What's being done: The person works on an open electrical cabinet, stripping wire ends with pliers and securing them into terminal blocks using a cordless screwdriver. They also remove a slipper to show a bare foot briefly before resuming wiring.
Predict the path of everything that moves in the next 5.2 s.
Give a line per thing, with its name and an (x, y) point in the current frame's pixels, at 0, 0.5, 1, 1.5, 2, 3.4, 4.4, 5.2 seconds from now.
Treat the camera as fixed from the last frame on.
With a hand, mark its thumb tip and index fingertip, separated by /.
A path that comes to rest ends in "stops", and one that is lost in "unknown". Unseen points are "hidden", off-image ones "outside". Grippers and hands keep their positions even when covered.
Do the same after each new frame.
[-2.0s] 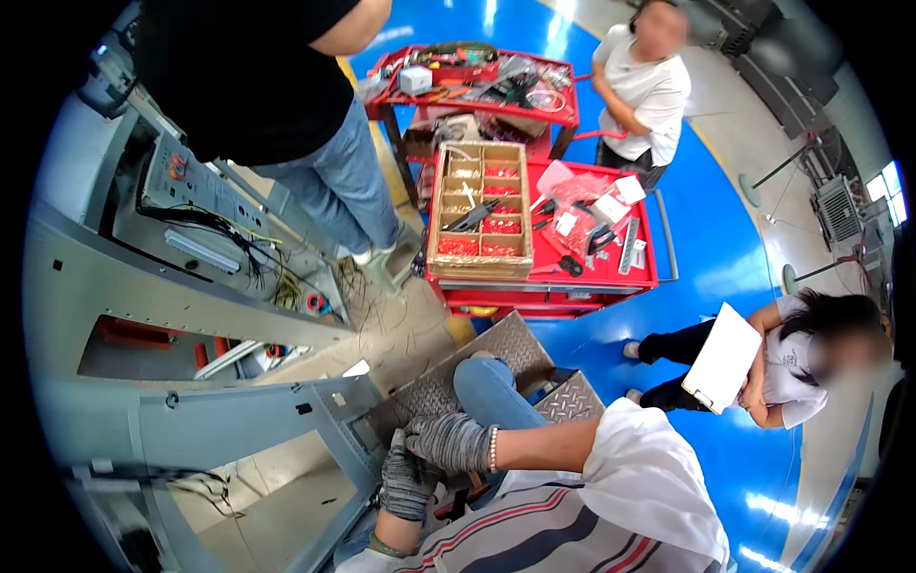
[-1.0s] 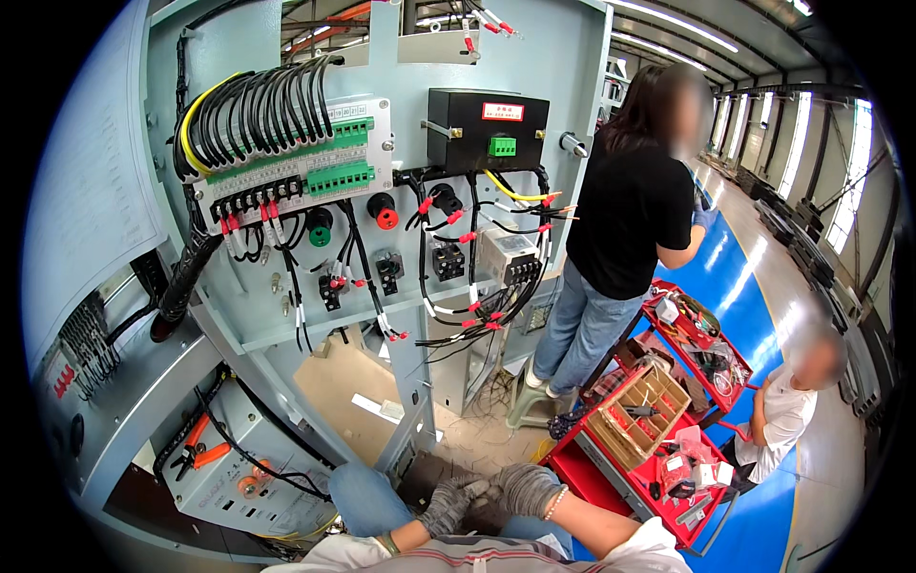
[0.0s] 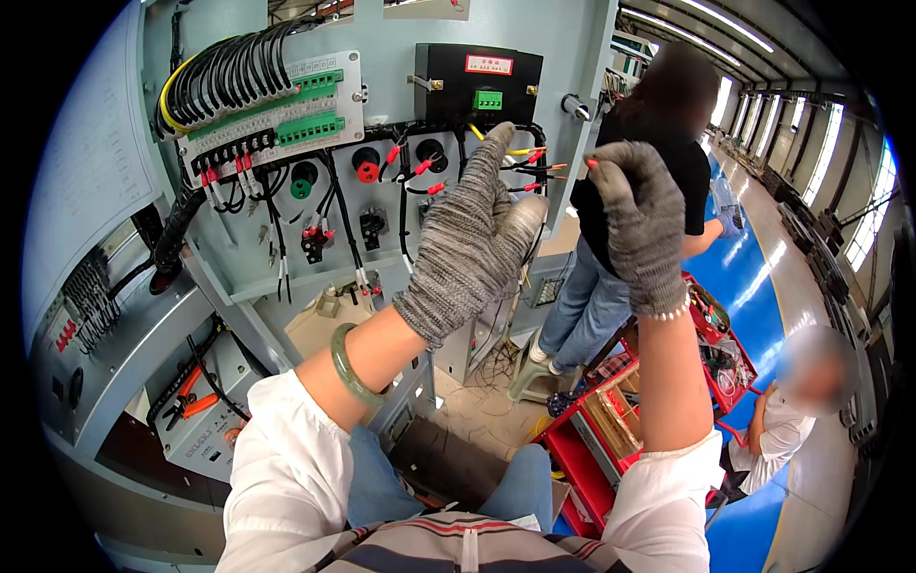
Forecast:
short yellow wire: (515, 152) (511, 137) (516, 145) (504, 136) (513, 139) (523, 150) (516, 152) (503, 145)
small red wire ferrule: (591, 163) (555, 126) (577, 112) (532, 122) (530, 128) (534, 146) (520, 151) (526, 144)
left hand: (537, 204)/(509, 146) (511, 150)/(510, 133) (516, 155)/(512, 141) (505, 145)/(504, 138) (514, 150)/(511, 145) (515, 159)/(516, 145) (514, 162)/(513, 151) (486, 327)/(536, 335)
right hand: (603, 166)/(596, 159) (562, 125)/(550, 130) (584, 112)/(569, 115) (539, 123)/(523, 120) (542, 122)/(527, 121) (548, 146)/(536, 140) (533, 153)/(528, 145) (558, 373)/(550, 358)

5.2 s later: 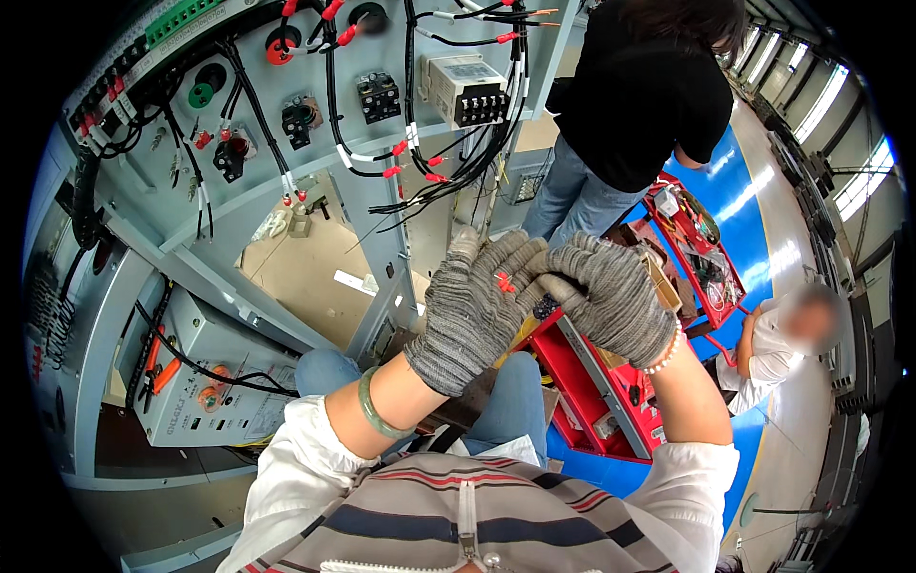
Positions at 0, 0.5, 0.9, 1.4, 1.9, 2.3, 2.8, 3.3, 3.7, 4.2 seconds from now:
small red wire ferrule: hidden (508, 284) (538, 192) (582, 30) (556, 4) outside outside (524, 2) (528, 15) (528, 15)
left hand: (458, 227)/(522, 235) (489, 235)/(522, 240) (537, 233)/(549, 236) (497, 50)/(472, 6) (514, 28)/(505, 19) (508, 28)/(501, 15) (510, 19)/(502, 9) (518, 17)/(506, 8) (467, 158)/(530, 158) (472, 190)/(538, 201)
right hand: (552, 284)/(541, 264) (523, 287)/(510, 263) (560, 239)/(545, 211) (594, 28)/(581, 22) (572, 3)/(549, 2) (568, 1)/outside outside (538, 9)/outside (598, 124)/(584, 104) (522, 258)/(517, 236)

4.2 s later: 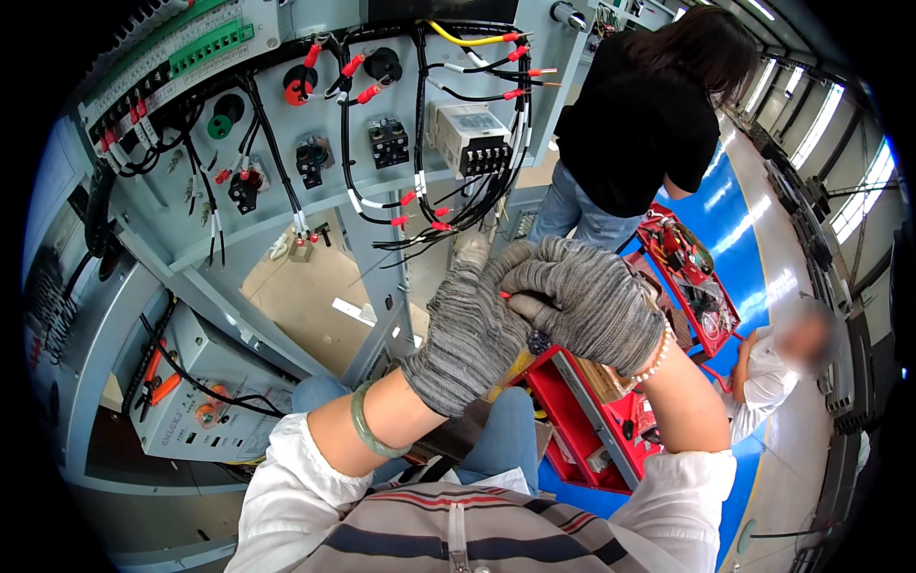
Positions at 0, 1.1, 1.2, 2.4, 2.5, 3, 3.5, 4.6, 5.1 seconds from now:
small red wire ferrule: (505, 295) (584, 84) (581, 79) hidden hidden hidden (500, 314) (563, 90) (545, 89)
left hand: (473, 236)/(535, 247) (527, 112)/(517, 64) (520, 107)/(511, 58) (512, 84)/(507, 73) (511, 88)/(502, 75) (473, 262)/(518, 275) (478, 260)/(525, 269) (508, 94)/(488, 70) (509, 92)/(492, 70)
right hand: (518, 302)/(515, 281) (603, 83)/(589, 81) (596, 78)/(582, 76) (540, 81)/(538, 80) (550, 81)/(543, 76) (529, 299)/(524, 284) (506, 315)/(504, 288) (578, 90)/(558, 83) (555, 92)/(548, 87)

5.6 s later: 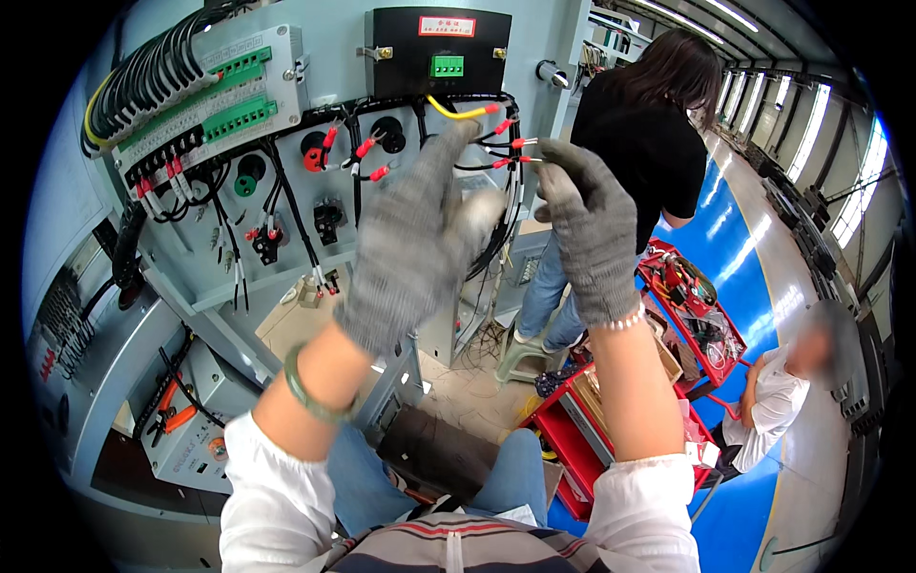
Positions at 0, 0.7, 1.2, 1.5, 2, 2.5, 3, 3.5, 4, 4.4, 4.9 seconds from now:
left hand: (494, 197)/(474, 146) (485, 429)/(489, 423) (504, 438)/(507, 421) (493, 430)/(498, 410) (493, 414)/(492, 402) (381, 413)/(378, 419) (315, 409)/(306, 406) (335, 404)/(329, 405) (344, 391)/(340, 397) (346, 397)/(340, 398) (337, 400)/(333, 401)
right hand: (546, 170)/(544, 156) (471, 420)/(458, 411) (485, 430)/(489, 418) (500, 413)/(488, 407) (494, 415)/(479, 415) (593, 416)/(581, 421) (640, 381)/(615, 387) (571, 478)/(565, 482) (575, 445)/(565, 448) (584, 358)/(573, 361) (497, 461)/(498, 455)

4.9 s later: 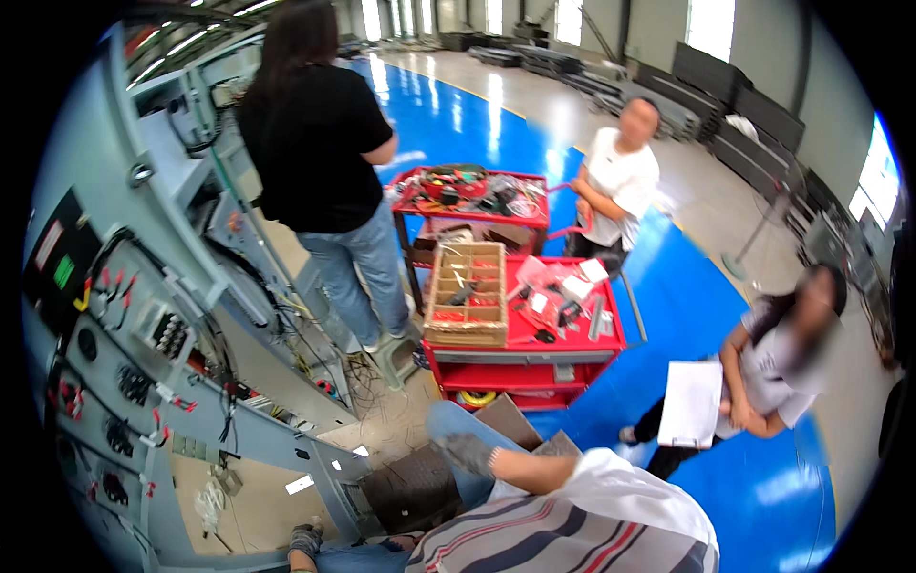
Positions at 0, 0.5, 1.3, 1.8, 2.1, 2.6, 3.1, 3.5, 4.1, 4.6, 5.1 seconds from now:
beige perforated slipper: (400, 508) (400, 508) (400, 508) (400, 508) (393, 464) (386, 455) (385, 452) (387, 449) (373, 438) (352, 388) (352, 378)
left hand: (315, 530)/(315, 534) (383, 454)/(380, 456) (380, 499)/(363, 500) (385, 493)/(364, 498) (386, 504)/(365, 509) (400, 508)/(370, 522) (402, 514)/(373, 526) stops
right hand: (443, 452)/(438, 447) (441, 307)/(429, 317) (495, 404)/(498, 412) (412, 483)/(416, 484) (390, 480)/(396, 475) (411, 457)/(411, 461) (407, 471)/(409, 454) (413, 465)/(415, 456) (404, 454)/(404, 439) (383, 405)/(376, 389) (376, 373)/(367, 356)

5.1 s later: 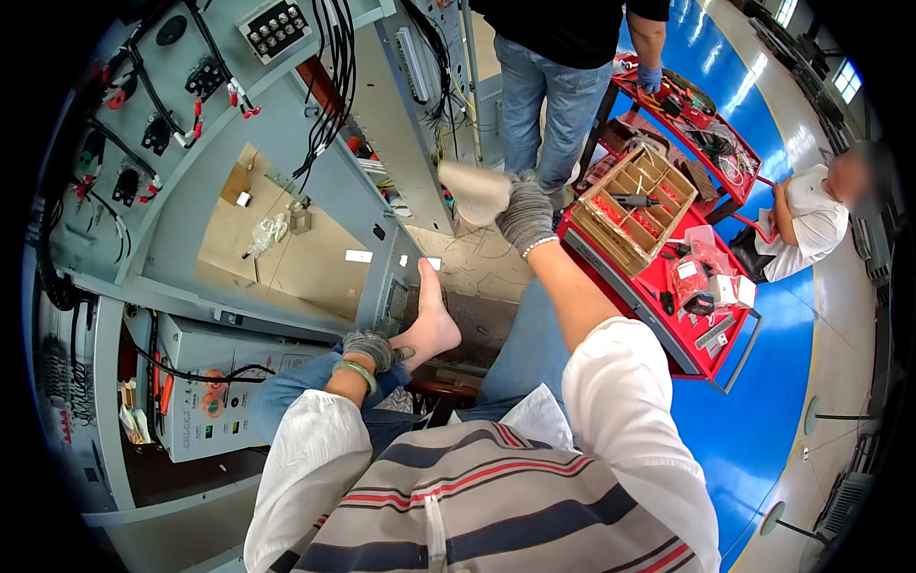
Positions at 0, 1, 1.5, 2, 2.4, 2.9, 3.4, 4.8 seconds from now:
beige perforated slipper: (475, 191) (471, 270) (522, 239) (493, 229) (458, 249) (449, 274) (454, 277) (408, 344)
left hand: (412, 350)/(381, 339) (448, 279)/(435, 268) (412, 285)/(390, 273) (419, 350)/(385, 336) (426, 351)/(390, 336) (415, 343)/(390, 332) (419, 336)/(391, 325) (397, 342)/(380, 328)
right hand: (502, 205)/(505, 183) (478, 285)/(488, 269) (524, 246)/(530, 243) (495, 252)/(506, 247) (475, 278)/(480, 268) (472, 310)/(473, 297) (454, 325)/(455, 319) (501, 344)/(490, 347)

